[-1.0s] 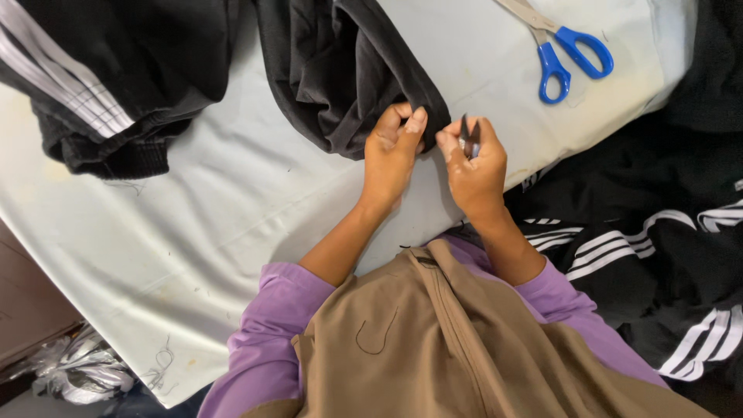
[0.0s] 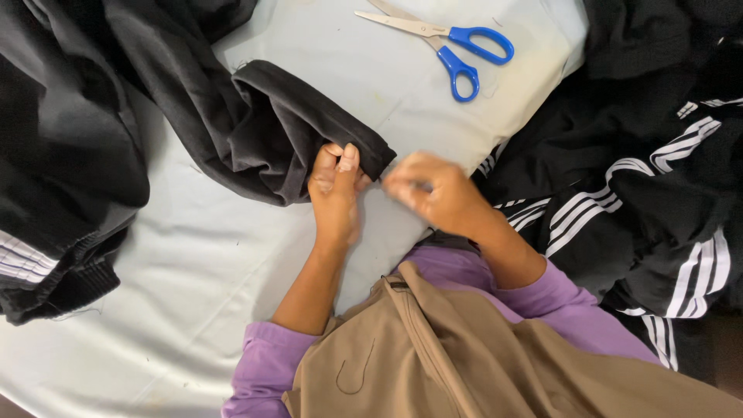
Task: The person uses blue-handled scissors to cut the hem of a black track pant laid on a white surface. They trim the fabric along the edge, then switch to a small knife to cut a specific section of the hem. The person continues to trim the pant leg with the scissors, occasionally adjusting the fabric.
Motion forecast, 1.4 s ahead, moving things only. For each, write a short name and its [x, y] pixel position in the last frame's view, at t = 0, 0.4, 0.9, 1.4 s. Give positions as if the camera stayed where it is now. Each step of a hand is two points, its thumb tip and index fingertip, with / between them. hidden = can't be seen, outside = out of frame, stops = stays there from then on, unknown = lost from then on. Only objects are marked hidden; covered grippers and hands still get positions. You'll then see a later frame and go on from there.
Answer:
black track pant: [250, 122] [243, 113] [217, 89] [227, 102]
left hand: [348, 152]/[351, 155] [352, 147]/[347, 160] [349, 158]/[343, 167] [349, 157]/[342, 167]
right hand: [397, 173]/[393, 176] [445, 81]/[460, 42] outside [494, 59]/[504, 35]

